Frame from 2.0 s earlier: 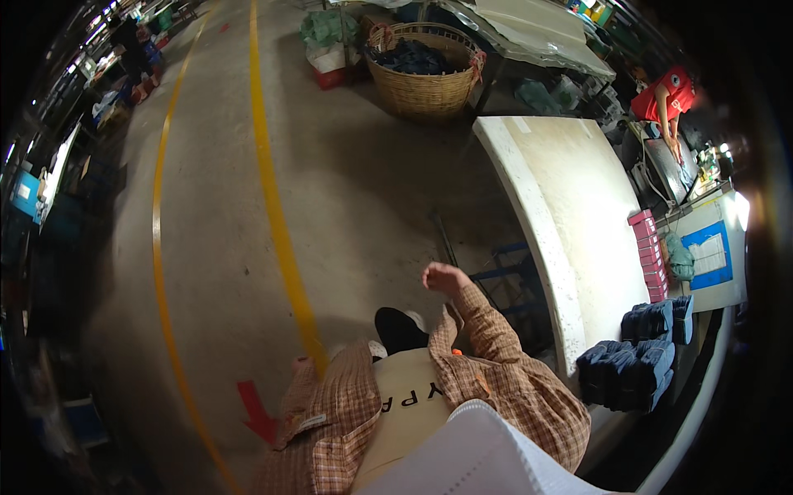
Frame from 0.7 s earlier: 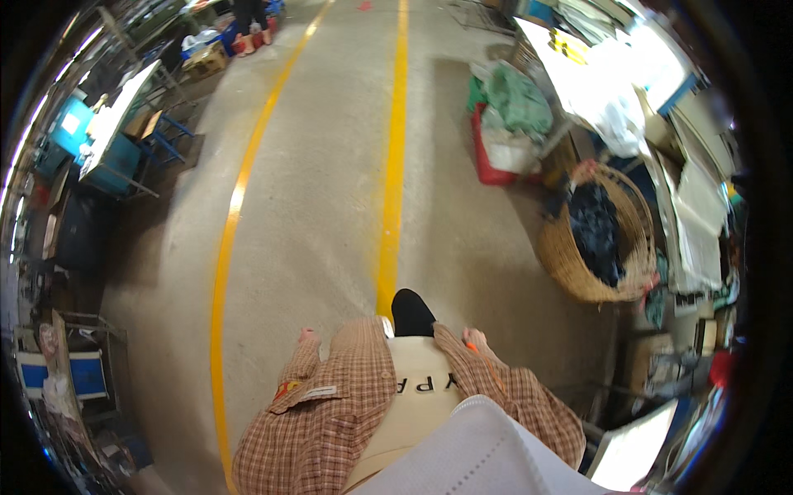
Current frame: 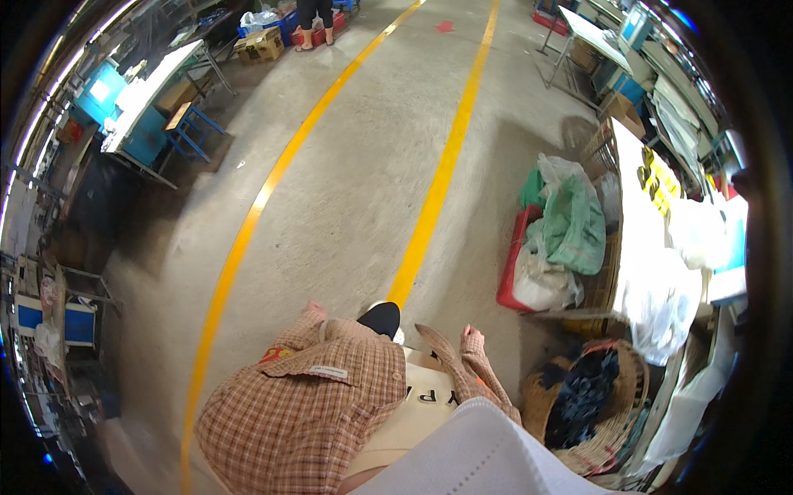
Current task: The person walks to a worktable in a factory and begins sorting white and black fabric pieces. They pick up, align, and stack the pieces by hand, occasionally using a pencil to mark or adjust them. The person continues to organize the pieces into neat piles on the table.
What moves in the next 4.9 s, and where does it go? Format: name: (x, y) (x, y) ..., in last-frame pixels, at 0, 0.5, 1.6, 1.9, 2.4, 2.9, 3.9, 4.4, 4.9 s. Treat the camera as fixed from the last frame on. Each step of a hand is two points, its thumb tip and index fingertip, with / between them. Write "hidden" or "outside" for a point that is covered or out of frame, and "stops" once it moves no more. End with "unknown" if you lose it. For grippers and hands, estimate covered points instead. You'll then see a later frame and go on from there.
left hand: (321, 313)/(317, 309) (396, 206)/(389, 203) (476, 111)/(472, 113) (508, 75)/(506, 76) (541, 76)/(538, 77) (546, 68)/(543, 70) (526, 47)/(523, 49) (502, 22)/(501, 24) (505, 14)/(503, 16)
right hand: (466, 324)/(465, 332) (517, 234)/(515, 247) (562, 137)/(561, 144) (580, 131)/(577, 136) (588, 117)/(586, 123) (588, 112)/(587, 117) (547, 30)/(548, 33) (549, 39)/(550, 42) (541, 20)/(541, 23)

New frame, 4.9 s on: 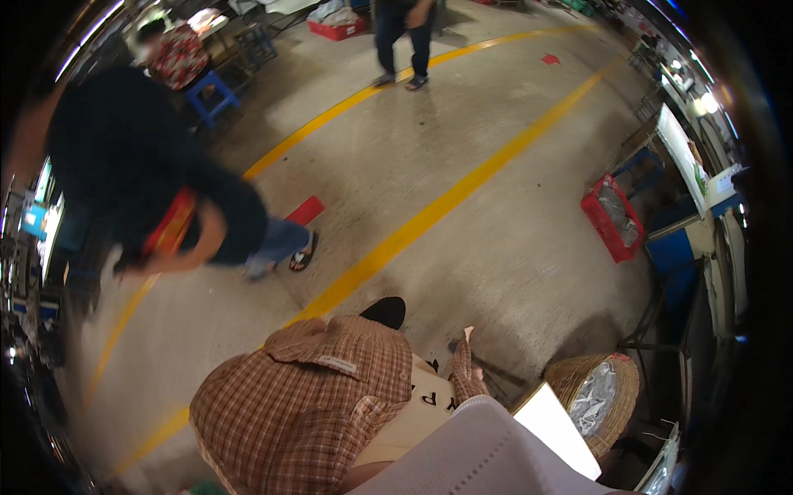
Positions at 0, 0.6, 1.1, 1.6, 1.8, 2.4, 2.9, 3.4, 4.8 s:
left hand: (346, 319)/(344, 316) (462, 176)/(458, 175) (511, 128)/(507, 126) (519, 94)/(514, 94) (539, 79)/(536, 80) (542, 52)/(539, 53) (533, 35)/(531, 37) (534, 20)/(532, 22) (527, 2)/(528, 3)
right hand: (471, 358)/(469, 361) (541, 253)/(538, 260) (573, 186)/(571, 194) (586, 125)/(585, 130) (587, 121)/(586, 125) (583, 81)/(582, 84) (573, 59)/(573, 62) (568, 37)/(568, 39) (547, 6)/(548, 8)

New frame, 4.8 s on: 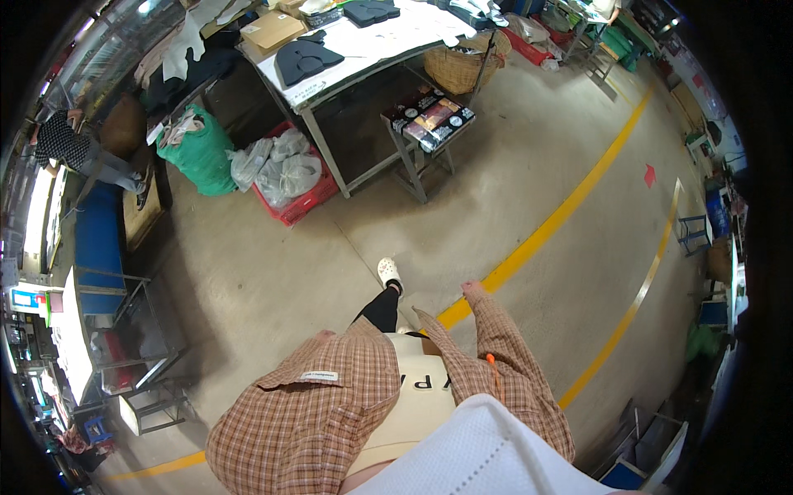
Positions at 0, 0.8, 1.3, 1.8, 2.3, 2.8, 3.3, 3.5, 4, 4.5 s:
left hand: (336, 328)/(337, 334) (361, 88)/(351, 69) (369, 91)/(361, 65) (365, 85)/(359, 69) (363, 85)/(354, 77) (360, 83)/(350, 65) (371, 14)/(368, 7) (358, 14)/(356, 9) (370, 15)/(371, 11) (378, 15)/(362, 8)
right hand: (460, 284)/(463, 286) (434, 63)/(432, 61) (417, 45)/(415, 39) (418, 47)/(414, 39) (412, 48)/(405, 42) (410, 57)/(405, 53) (437, 16)/(433, 15) outside (414, 0)/outside outside

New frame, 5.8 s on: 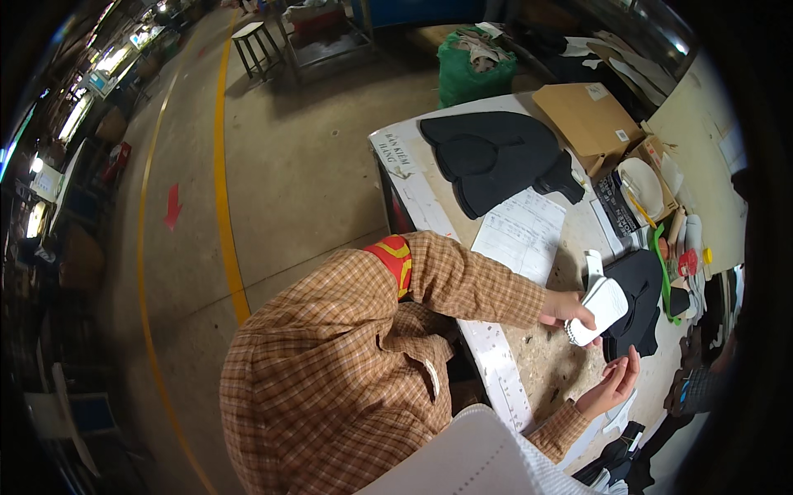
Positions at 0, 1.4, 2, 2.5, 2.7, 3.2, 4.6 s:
stack of white perforated T-shaped fabric pieces: (595, 275) (573, 245) (582, 276) (577, 238) (579, 250) (583, 273) (585, 246)
stack of rounded light grey fabric pieces: (598, 309) (586, 290) (591, 310) (588, 283) (589, 298) (587, 318) (574, 342)
left hand: (593, 328)/(600, 332) (595, 250)/(606, 279) (594, 316)/(592, 316) (592, 249)/(605, 273) (597, 265)/(606, 289) (594, 291)/(599, 316) (591, 233)/(605, 241)
right hand: (623, 360)/(633, 347) (590, 346)/(605, 335) (563, 333)/(599, 315) (593, 343)/(599, 333) (591, 342)/(603, 333) (575, 337)/(594, 320) (584, 345)/(594, 333)

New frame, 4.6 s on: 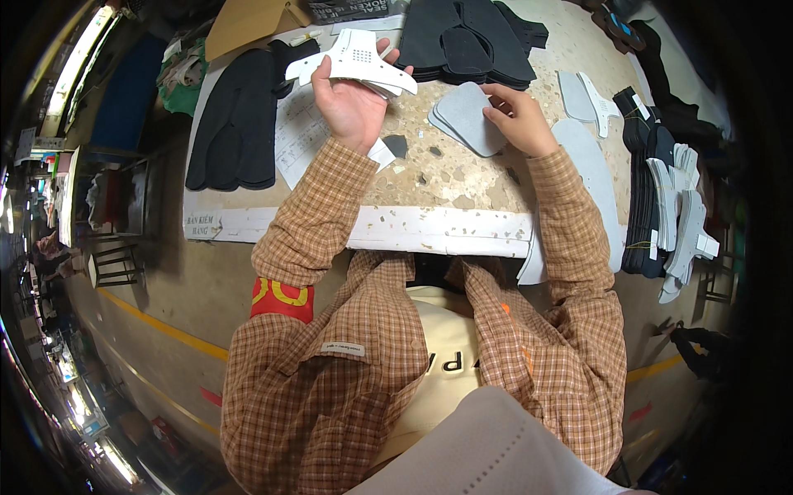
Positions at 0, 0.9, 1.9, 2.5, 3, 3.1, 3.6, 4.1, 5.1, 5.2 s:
stack of white perforated T-shaped fabric pieces: (356, 64) (420, 72) (414, 88) (409, 84) (413, 74) (438, 89) (444, 91) (430, 102) (391, 60) (397, 63)
stack of rounded light grey fabric pieces: (473, 118) (515, 118) (523, 125) stops
white perforated T-shaped fabric piece: hidden hidden (465, 91) (463, 93) (463, 165) stops
white perforated T-shaped fabric piece: hidden hidden hidden hidden hidden hidden (518, 67) (463, 93) (446, 131) (446, 131)
left hand: (326, 61)/(362, 37) (421, 87)/(432, 60) (432, 91)/(436, 79) (435, 92)/(435, 76) (397, 71)/(426, 50) (421, 85)/(443, 67) (444, 110)/(453, 70) (448, 109)/(451, 76) (376, 62)/(405, 41) (378, 63)/(409, 42)
right hand: (484, 107)/(477, 89) (500, 105)/(519, 76) (495, 82)/(493, 72) (497, 80)/(491, 71) (485, 92)/(483, 80) (495, 80)/(493, 66) (552, 64)/(547, 54) (498, 80)/(491, 69) (466, 109)/(466, 100) (467, 108)/(468, 99)

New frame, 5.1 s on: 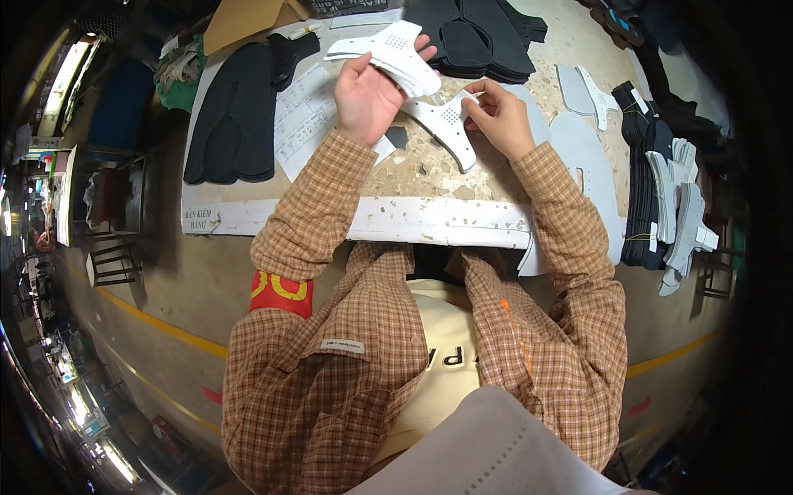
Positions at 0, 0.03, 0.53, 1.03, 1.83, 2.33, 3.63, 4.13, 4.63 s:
stack of white perforated T-shaped fabric pieces: (392, 52) (397, 54) (443, 107) (438, 96) (436, 105) (368, 43) (462, 83) (467, 94) (445, 115)
white perforated T-shaped fabric piece: (446, 123) (446, 122) (461, 152) (461, 152) (461, 152) hidden hidden hidden hidden
white perforated T-shaped fabric piece: hidden hidden (463, 84) (474, 81) (463, 89) (444, 119) (459, 149) (459, 149) hidden
left hand: (376, 53)/(405, 33) (378, 55)/(409, 34) (437, 94)/(446, 77) (449, 109)/(449, 83) (445, 96)/(448, 81) (364, 48)/(379, 24) (451, 109)/(450, 73) (452, 105)/(456, 74) (370, 50)/(373, 36)
right hand: (465, 101)/(466, 93) (466, 100)/(467, 91) (501, 70)/(498, 60) (513, 67)/(511, 61) (499, 72)/(496, 64) (467, 97)/(466, 91) (501, 70)/(496, 61) (493, 75)/(488, 65) (464, 92)/(458, 82)

